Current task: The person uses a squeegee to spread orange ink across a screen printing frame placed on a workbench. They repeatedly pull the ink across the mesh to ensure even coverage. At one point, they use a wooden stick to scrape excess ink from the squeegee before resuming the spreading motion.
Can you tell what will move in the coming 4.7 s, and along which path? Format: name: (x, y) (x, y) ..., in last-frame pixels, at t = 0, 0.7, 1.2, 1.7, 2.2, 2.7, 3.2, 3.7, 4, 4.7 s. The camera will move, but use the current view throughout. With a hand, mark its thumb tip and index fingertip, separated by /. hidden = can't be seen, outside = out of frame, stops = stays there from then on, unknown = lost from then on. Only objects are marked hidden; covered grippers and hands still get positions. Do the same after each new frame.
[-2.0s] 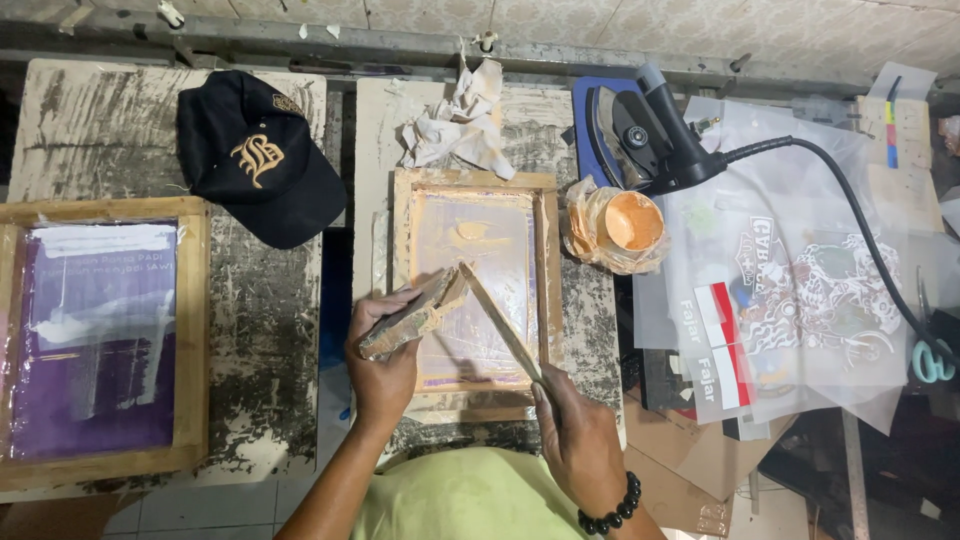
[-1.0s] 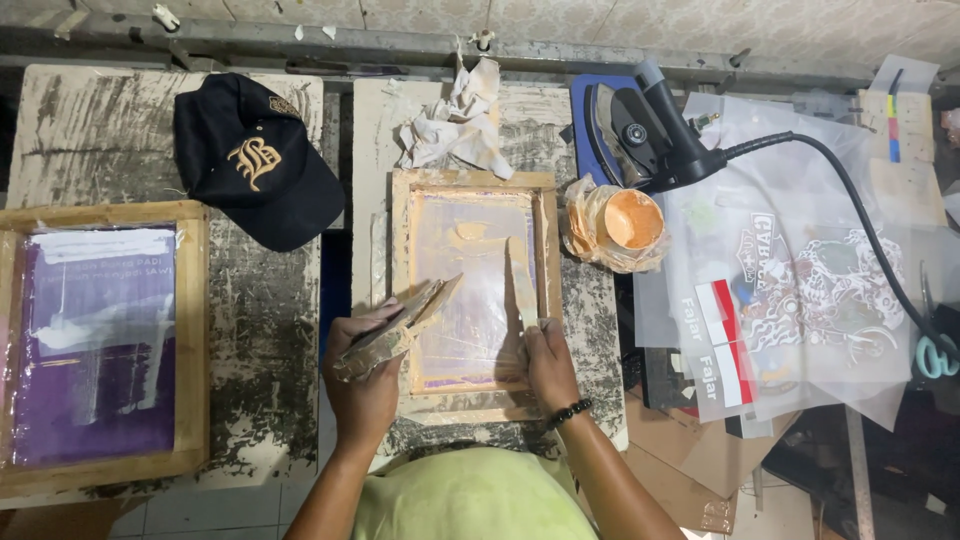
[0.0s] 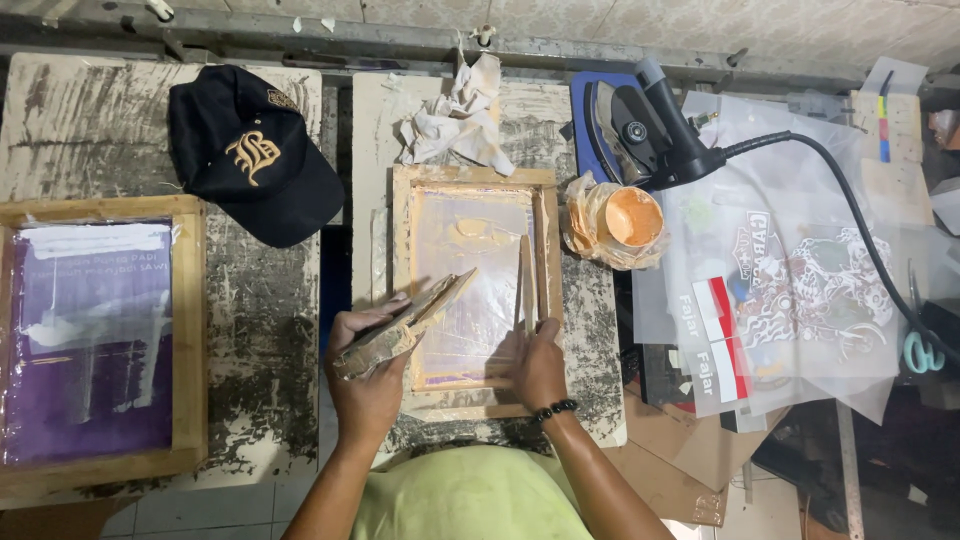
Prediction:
ink-stained squeegee: (402, 326) (427, 302) (465, 315) (494, 284) (476, 204) (469, 224) (476, 251) (480, 234) (465, 245) (481, 245)
flat wooden stick: (528, 287) (642, 256) (628, 248) stops
left hand: (412, 340)/(383, 326) (436, 317)/(411, 287) (470, 318)/(459, 309) (501, 341)/(473, 332) (429, 353)/(416, 330) stops
right hand: (513, 340)/(526, 335) (659, 270)/(647, 272) (598, 364)/(627, 330) (511, 320)/(515, 298) (505, 211)/(505, 208) (495, 230)/(481, 216) (502, 271)/(486, 236) (505, 248)/(491, 233) (493, 264)/(478, 250) (505, 261)/(500, 255)

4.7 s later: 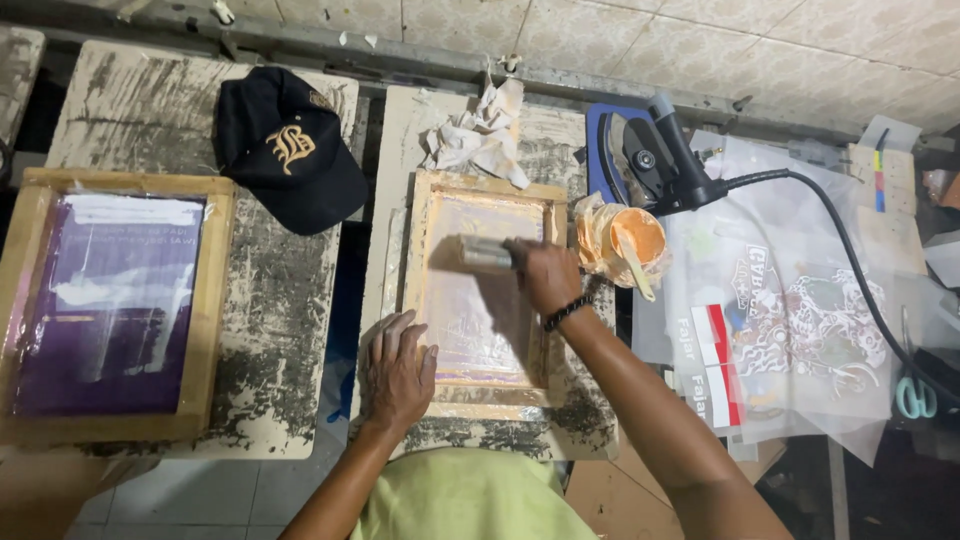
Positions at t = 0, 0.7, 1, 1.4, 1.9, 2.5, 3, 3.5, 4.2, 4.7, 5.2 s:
ink-stained squeegee: (495, 253) (490, 247) (490, 287) (487, 240) (484, 270) (483, 229) (485, 255) (490, 217) (484, 261) (485, 214) (493, 249)
right hand: (516, 271)/(512, 265) (511, 268)/(503, 253) (516, 298)/(510, 296) (507, 259)/(512, 260) (508, 283)/(496, 268) (504, 247)/(497, 240) (507, 271)/(496, 255) (517, 239)/(513, 229) (506, 276)/(496, 259) (509, 238)/(504, 226) (513, 262)/(502, 247)

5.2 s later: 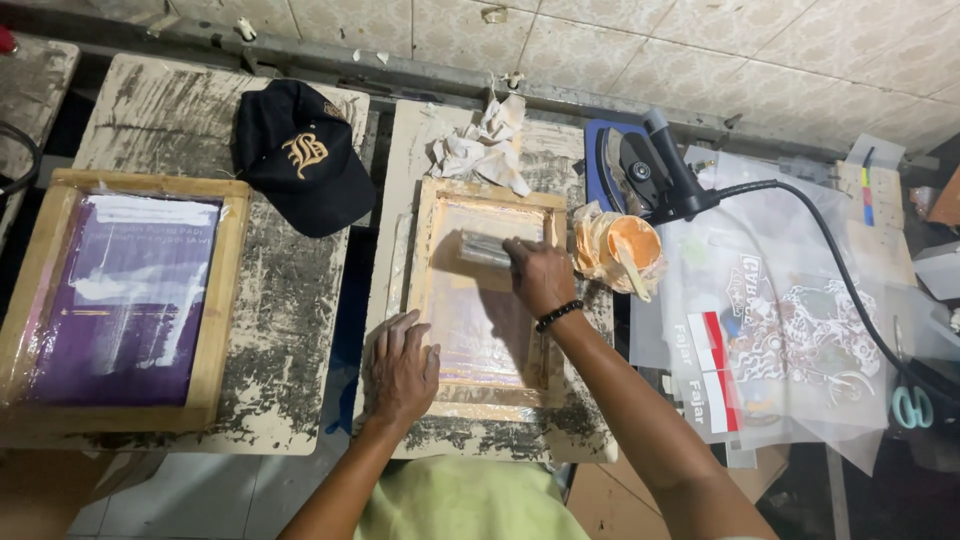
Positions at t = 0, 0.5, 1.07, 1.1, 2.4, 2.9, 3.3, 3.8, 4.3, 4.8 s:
ink-stained squeegee: (494, 252) (493, 244) (490, 270) (493, 259) (484, 256) (486, 217) (483, 285) (486, 304) (481, 255) (484, 276)
right hand: (513, 265)/(503, 251) (517, 270)/(512, 255) (511, 283)/(507, 275) (512, 274)/(504, 262) (505, 276)/(493, 258) (506, 239)/(509, 235) (510, 296)/(509, 294) (512, 309)/(501, 295) (503, 272)/(497, 265) (502, 292)/(490, 279)

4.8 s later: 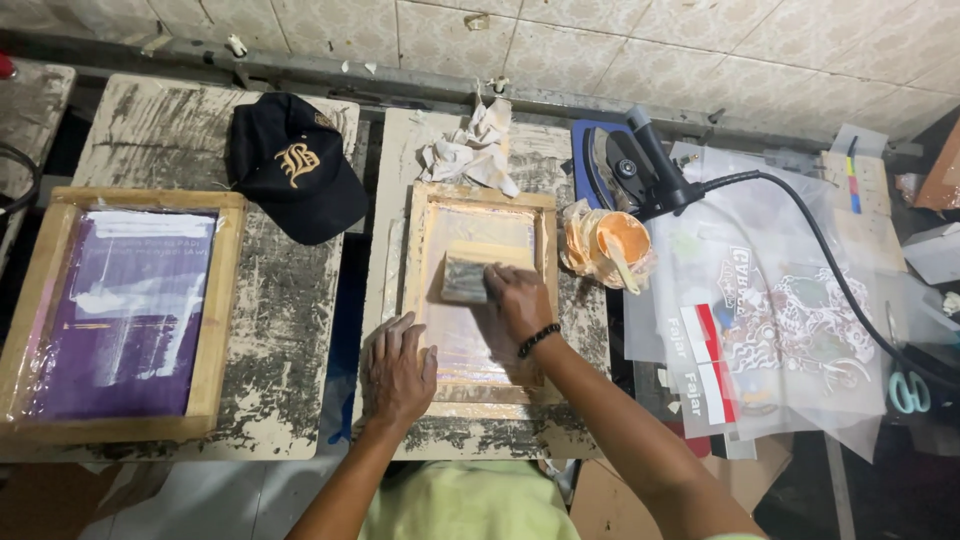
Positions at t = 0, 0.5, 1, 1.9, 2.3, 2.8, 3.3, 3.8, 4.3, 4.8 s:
ink-stained squeegee: (478, 278) (480, 222) (489, 250) (478, 285) (477, 270) (478, 220) (483, 253) (486, 255) (476, 295) (477, 314)
right hand: (496, 293)/(484, 280) (502, 241)/(501, 232) (505, 271)/(498, 254) (505, 292)/(501, 285) (496, 284)/(485, 273) (499, 237)/(497, 229) (503, 270)/(508, 267) (514, 276)/(510, 264) (504, 305)/(501, 298) (499, 317)/(490, 311)

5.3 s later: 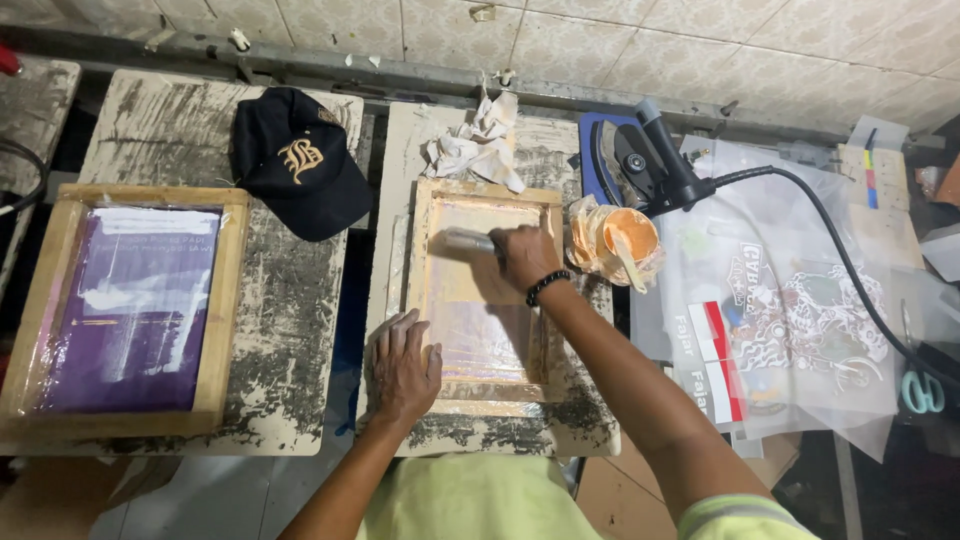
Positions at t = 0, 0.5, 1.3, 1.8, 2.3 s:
ink-stained squeegee: (480, 243) (480, 258) (477, 287) (480, 306) (480, 235)
right hand: (502, 261)/(499, 257) (505, 282)/(493, 262) (501, 292)/(499, 291) (494, 313)/(487, 303) (504, 255)/(502, 247)

